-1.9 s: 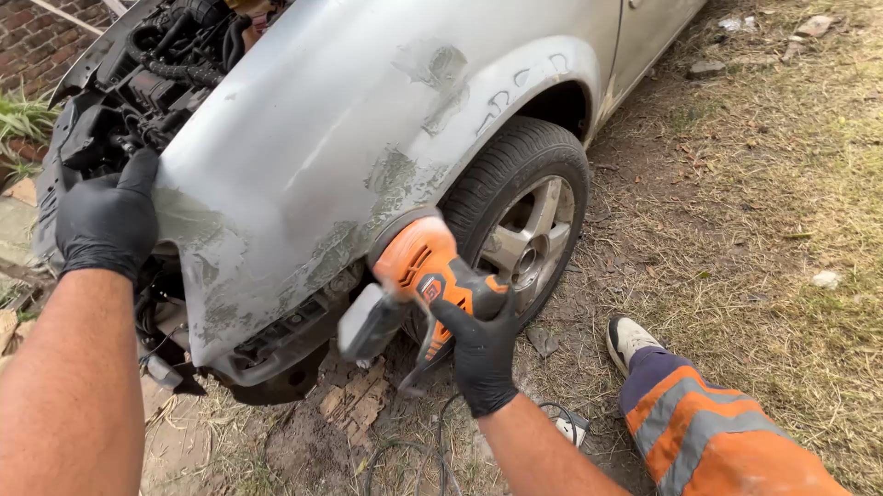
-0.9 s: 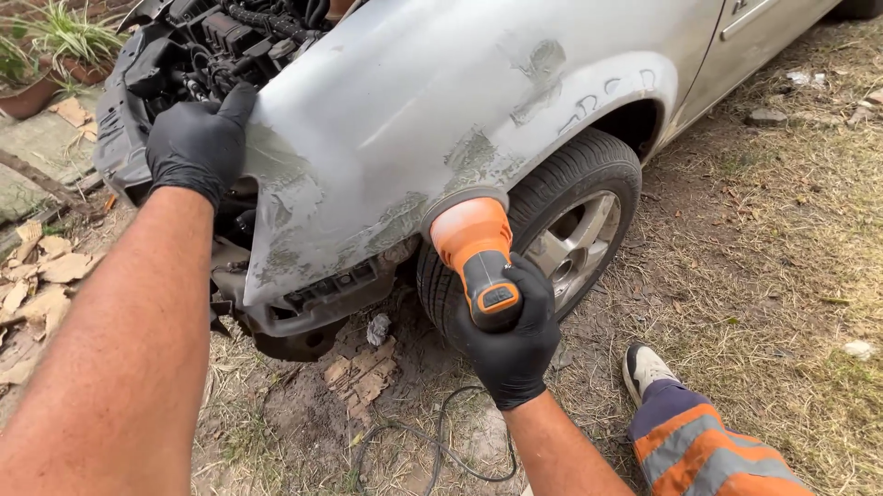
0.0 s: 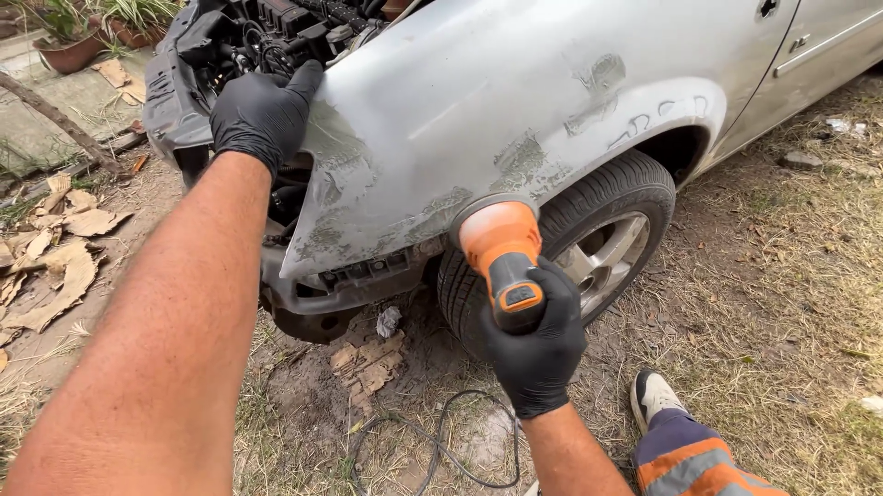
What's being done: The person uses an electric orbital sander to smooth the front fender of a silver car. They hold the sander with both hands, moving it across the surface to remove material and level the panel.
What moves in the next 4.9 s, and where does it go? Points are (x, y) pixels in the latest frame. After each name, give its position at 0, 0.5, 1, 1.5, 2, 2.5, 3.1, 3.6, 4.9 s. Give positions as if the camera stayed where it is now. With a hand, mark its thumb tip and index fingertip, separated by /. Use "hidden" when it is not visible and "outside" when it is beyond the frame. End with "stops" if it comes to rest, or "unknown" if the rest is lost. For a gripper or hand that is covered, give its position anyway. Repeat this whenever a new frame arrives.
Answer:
orange and black orbital sander: (504, 259) (559, 222) (538, 213) (528, 216) (516, 230) (497, 246) (490, 251) (482, 254) (510, 224)
right hand: (499, 298)/(532, 274) (550, 244)/(606, 208) (551, 249)/(571, 186) (541, 255)/(562, 193) (531, 281)/(539, 212) (513, 285)/(519, 235) (507, 288)/(507, 249) (494, 282)/(501, 254) (512, 260)/(529, 201)

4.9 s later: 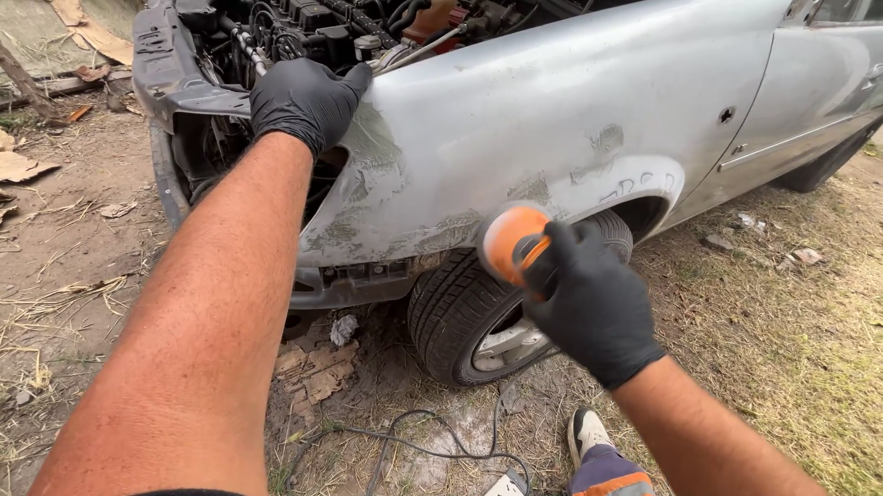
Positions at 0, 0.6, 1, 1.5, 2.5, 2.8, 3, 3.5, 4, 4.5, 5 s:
orange and black orbital sander: (526, 249) (522, 254) (541, 243) (576, 226) (595, 215) (551, 234) (605, 208) (618, 204) (615, 217) (638, 215) (561, 248)
right hand: (521, 281)/(546, 232) (524, 289)/(544, 229) (541, 274)/(570, 229) (567, 248)/(605, 213) (587, 226)/(630, 198) (555, 264)/(580, 201) (601, 221)/(645, 184) (612, 215)/(656, 184) (614, 233)/(656, 189) (635, 229)/(680, 186) (559, 275)/(585, 221)

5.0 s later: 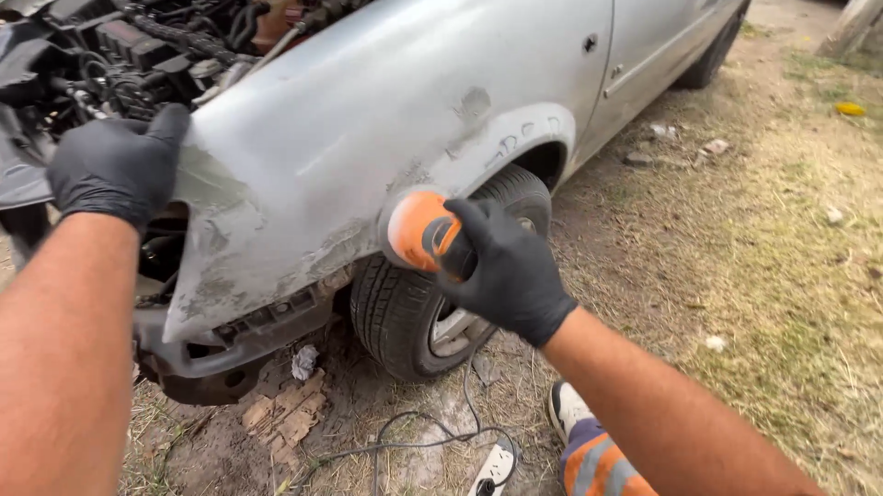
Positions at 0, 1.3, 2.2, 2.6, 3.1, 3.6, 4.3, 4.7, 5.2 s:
orange and black orbital sander: (435, 236) (496, 184) (469, 202) (520, 170) (489, 191) (534, 164) (480, 198) (483, 195) (489, 193)
left hand: (182, 103)/(150, 162) (172, 109)/(149, 162) (177, 100)/(150, 154) (179, 100)/(155, 179) (173, 102)/(151, 171) (179, 103)/(157, 165) stops
right hand: (442, 263)/(447, 202) (499, 203)/(531, 137) (472, 234)/(495, 165) (536, 170)/(572, 114) (501, 215)/(527, 143) (547, 159)/(583, 106) (487, 228)/(507, 154) (494, 228)/(517, 152) (494, 216)/(524, 144)

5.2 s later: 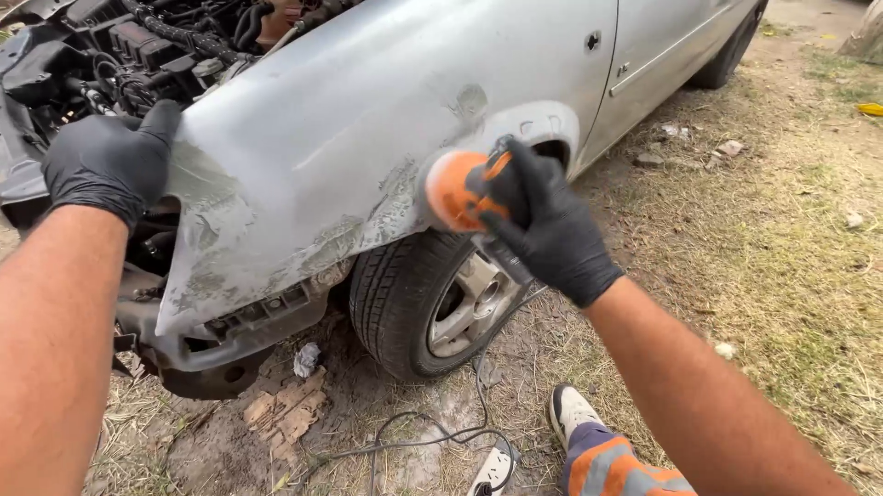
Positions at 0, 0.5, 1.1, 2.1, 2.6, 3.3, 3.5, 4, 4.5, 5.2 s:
orange and black orbital sander: (476, 190) (473, 193) (495, 175) (482, 181) (495, 171) (521, 158) (499, 173) (501, 170) (493, 168) (431, 223)
right hand: (482, 214)/(510, 141) (482, 219)/(510, 145) (506, 184)/(539, 118) (485, 198)/(515, 123) (499, 183)/(534, 117) (526, 158)/(566, 103) (502, 184)/(541, 121) (508, 178)/(543, 112) (496, 178)/(530, 110) (435, 254)/(449, 176)

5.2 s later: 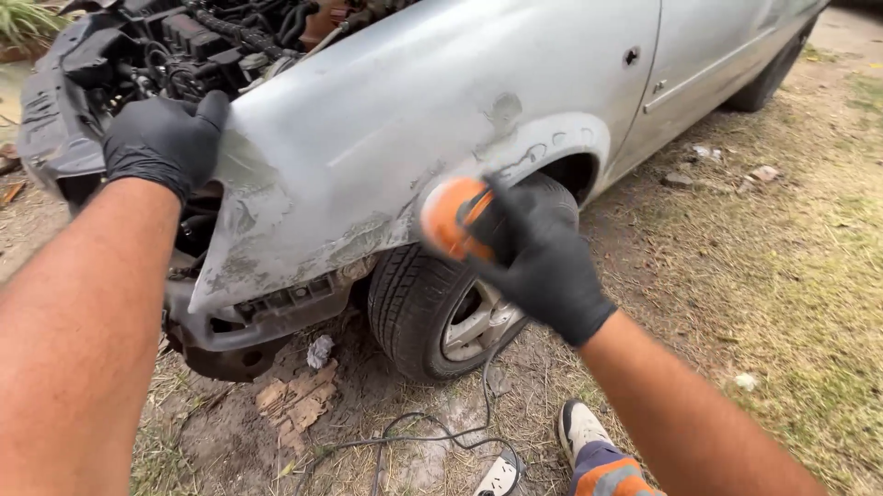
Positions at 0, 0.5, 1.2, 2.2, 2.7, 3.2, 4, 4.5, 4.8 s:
orange and black orbital sander: (465, 220) (483, 201) (440, 239) (450, 235) (446, 239) (444, 248) (527, 176) (504, 182) (431, 238)
right hand: (467, 251)/(488, 175) (486, 238)/(514, 152) (448, 283)/(444, 230) (462, 282)/(467, 223) (457, 288)/(461, 227) (458, 302)/(449, 241) (526, 187)/(566, 119) (503, 201)/(538, 116) (441, 288)/(429, 219)

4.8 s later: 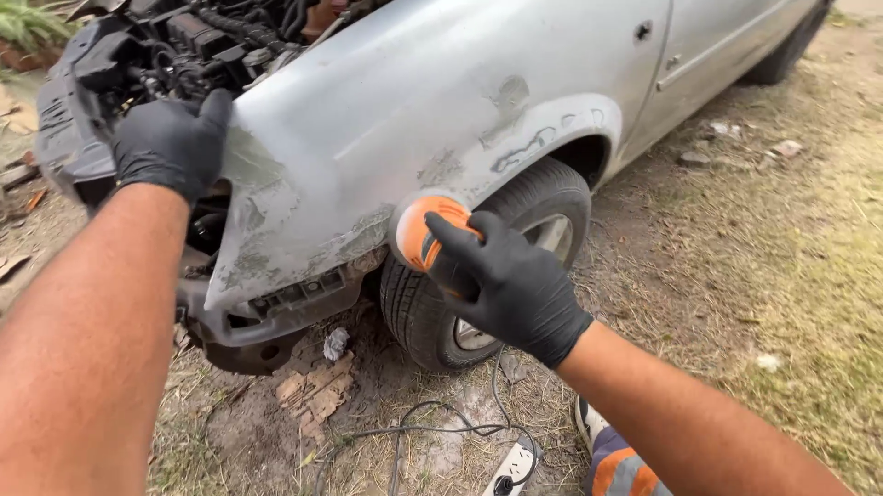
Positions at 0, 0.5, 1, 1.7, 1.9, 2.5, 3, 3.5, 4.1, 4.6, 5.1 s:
orange and black orbital sander: (439, 240) (442, 244) (461, 220) (489, 206) (436, 257) (460, 225) (449, 231) (466, 216) (488, 199) (516, 196) (523, 193)
left hand: (224, 88)/(207, 146) (231, 91)/(204, 157) (226, 94)/(203, 151) (227, 96)/(209, 148) (227, 96)/(210, 150) (227, 95)/(210, 156) (224, 90)/(219, 143) (226, 98)/(220, 141) (226, 96)/(220, 148) (231, 94)/(226, 151) (228, 97)/(211, 152)
right hand: (449, 289)/(436, 221) (448, 281)/(442, 237) (465, 255)/(480, 176) (495, 233)/(514, 145) (449, 307)/(434, 238) (459, 260)/(469, 178) (449, 266)/(457, 182) (470, 245)/(483, 160) (484, 220)/(515, 144) (516, 215)/(550, 144) (520, 208)/(558, 140)

